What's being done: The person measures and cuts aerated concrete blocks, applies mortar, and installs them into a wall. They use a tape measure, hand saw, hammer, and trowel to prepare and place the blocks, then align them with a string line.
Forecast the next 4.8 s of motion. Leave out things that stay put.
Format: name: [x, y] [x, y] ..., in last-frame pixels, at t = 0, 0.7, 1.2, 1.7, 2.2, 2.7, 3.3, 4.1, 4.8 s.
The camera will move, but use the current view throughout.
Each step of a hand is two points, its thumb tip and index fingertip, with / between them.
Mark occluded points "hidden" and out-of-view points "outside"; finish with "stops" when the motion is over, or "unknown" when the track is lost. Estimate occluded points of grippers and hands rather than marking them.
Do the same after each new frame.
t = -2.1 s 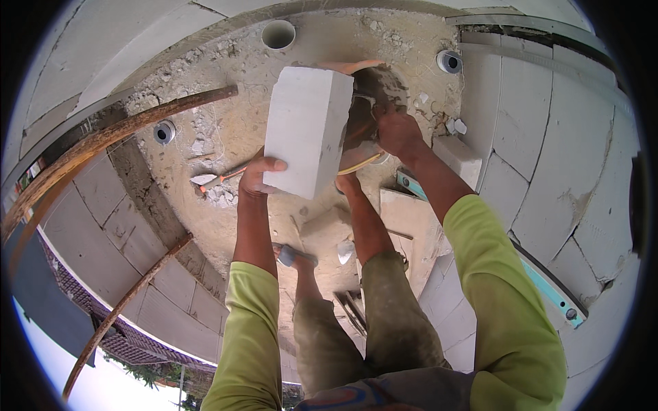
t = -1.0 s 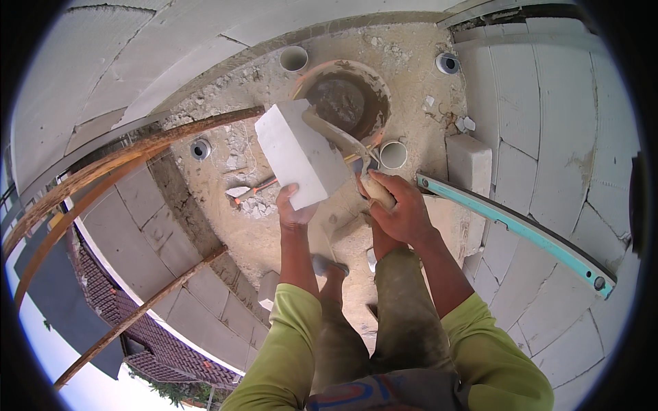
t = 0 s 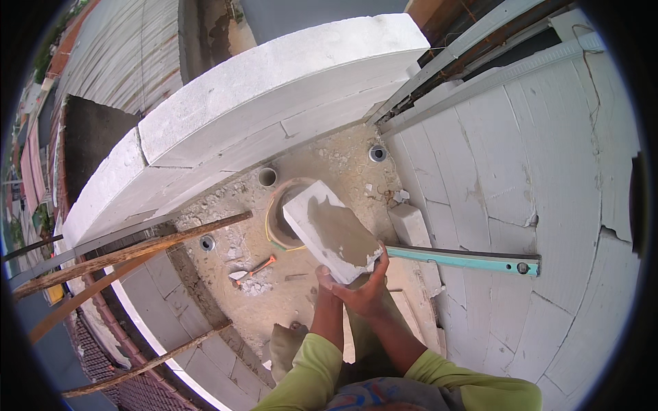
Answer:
small white aerated concrete block: [332, 232] outside outside [434, 17] [429, 30] [428, 35] [419, 39] [445, 21] [443, 28]
wooden-handled mortar trowel: [341, 238] [316, 208] [316, 208] [316, 208] [316, 208] hidden hidden hidden hidden
left hand: [321, 267]/[335, 236] [254, 315]/[244, 302] [277, 376]/[271, 371] [289, 322]/[283, 316] [263, 324]/[253, 316] [272, 339]/[264, 332] [276, 326]/[269, 319] [314, 29]/[304, 28] [435, 46]/[424, 34]
right hand: [332, 287]/[377, 242] [526, 12]/outside outside [446, 15]/[426, 2] [459, 45]/[412, 14] [447, 41]/[408, 22] [437, 59]/[411, 20] [406, 194]/[407, 178] [434, 65]/[450, 77]

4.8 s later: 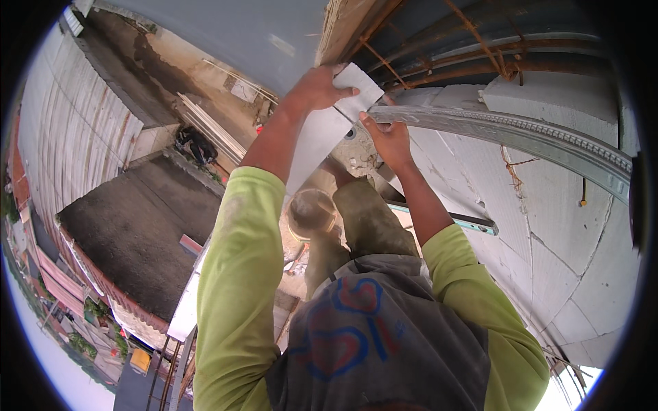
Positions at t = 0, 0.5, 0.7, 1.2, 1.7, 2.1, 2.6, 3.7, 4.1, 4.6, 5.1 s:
small white aerated concrete block: [358, 91] [359, 94] [359, 90] [346, 85] stops
left hand: [357, 94]/[342, 66] [359, 95]/[342, 67] [360, 91]/[341, 64] [310, 235]/[297, 225] [370, 292]/[369, 292] [384, 262]/[380, 246] [365, 287]/[360, 274] [415, 309]/[412, 302] [427, 319]/[426, 313] [424, 342]/[424, 338] [442, 360]/[441, 358]
right hand: [362, 118]/[381, 104] [356, 114]/[373, 98] [357, 109]/[375, 94] [356, 89]/[383, 76] [329, 175]/[320, 168] [222, 288]/[209, 293] [300, 266]/[290, 254] [329, 334]/[329, 332] [346, 336]/[345, 335] [376, 337]/[372, 334] [381, 341]/[375, 340]

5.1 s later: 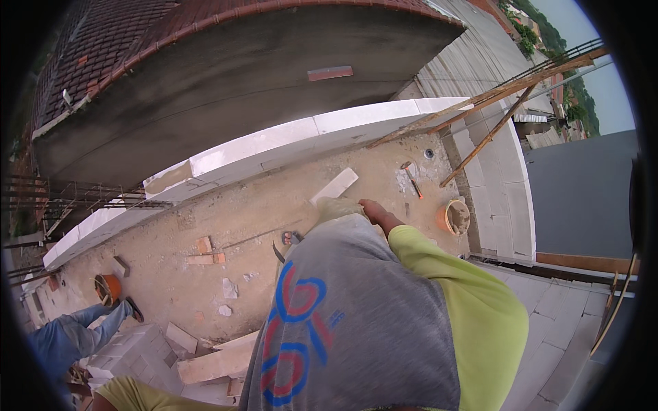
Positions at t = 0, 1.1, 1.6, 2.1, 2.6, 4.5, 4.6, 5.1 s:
left hand: [178, 310]/[178, 307] [171, 263]/[171, 260] [241, 277]/[244, 278] [235, 239]/[238, 240] [314, 237]/[311, 240] unknown
right hand: [358, 216]/[357, 207] [346, 206]/[347, 201] [370, 230]/[370, 226] [388, 232]/[388, 227] [417, 210]/[415, 211] [471, 174]/[469, 176] stops

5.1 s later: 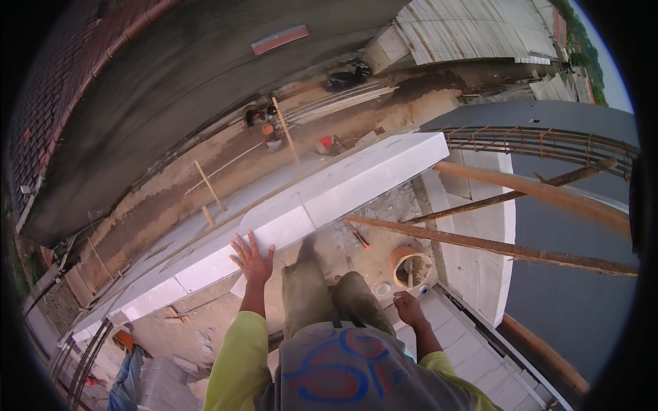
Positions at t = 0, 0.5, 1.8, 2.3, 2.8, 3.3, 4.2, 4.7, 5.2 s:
left hand: [273, 248]/[249, 231] [289, 311]/[285, 301] [225, 361]/[231, 362] [251, 358]/[255, 356] [228, 359]/[224, 356] [212, 335]/[214, 332] [275, 371]/[279, 366] outside [300, 408]/[300, 405]
right hand: [395, 300]/[396, 295] [390, 283]/[388, 281] [295, 335]/[295, 329] [288, 322]/[288, 319] [290, 344]/[293, 338] [320, 348]/[324, 340] [237, 277]/[239, 274] [254, 289]/[254, 286] [199, 320]/[199, 316]

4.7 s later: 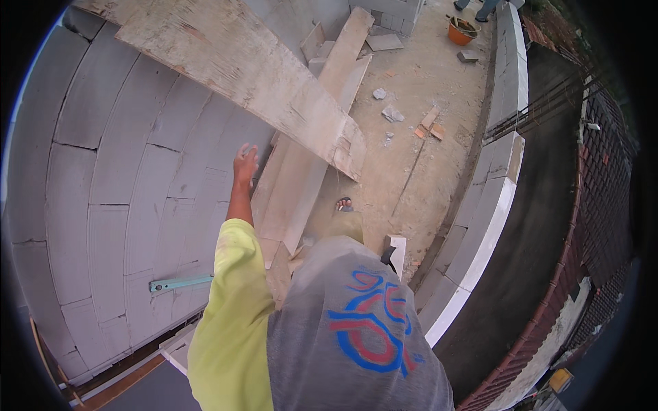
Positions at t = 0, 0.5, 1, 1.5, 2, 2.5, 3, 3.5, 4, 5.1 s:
left hand: [258, 146]/[250, 144] [258, 152]/[256, 146] [299, 242]/[299, 244] [301, 184]/[303, 187] [352, 180]/[356, 185] [382, 226]/[384, 226] [373, 263]/[378, 259] [406, 257]/[405, 250] [369, 186]/[366, 179] [377, 198]/[377, 198]
right hand: [402, 298]/[401, 297] [447, 266]/[446, 265] [400, 172]/[399, 170] [408, 125]/[406, 125] [412, 90]/[410, 92] [344, 132]/[343, 134] [302, 175]/[304, 175] [291, 269]/[291, 269] [323, 297]/[325, 297] [305, 291]/[306, 289]

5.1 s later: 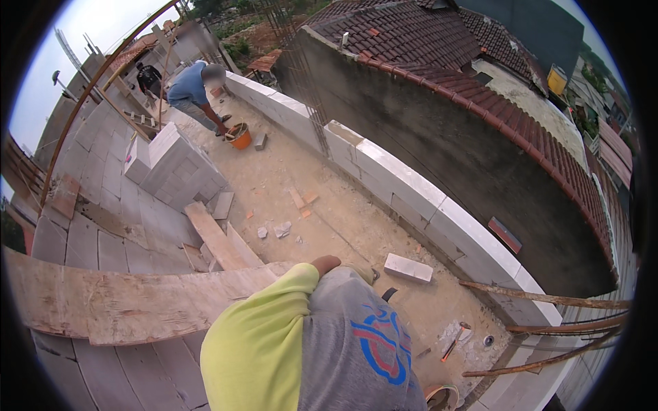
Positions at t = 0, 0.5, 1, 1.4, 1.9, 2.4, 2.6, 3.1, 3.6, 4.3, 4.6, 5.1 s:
right hand: [404, 356]/[403, 355] [406, 360]/[405, 363] [401, 354]/[398, 354] [405, 355]/[404, 355] [403, 352]/[402, 352] [401, 357]/[400, 357] [399, 361]/[398, 361] [401, 376]/[400, 375] [474, 380]/[472, 379] [536, 332]/[536, 331] [536, 330]/[533, 330] [535, 340]/[534, 342]

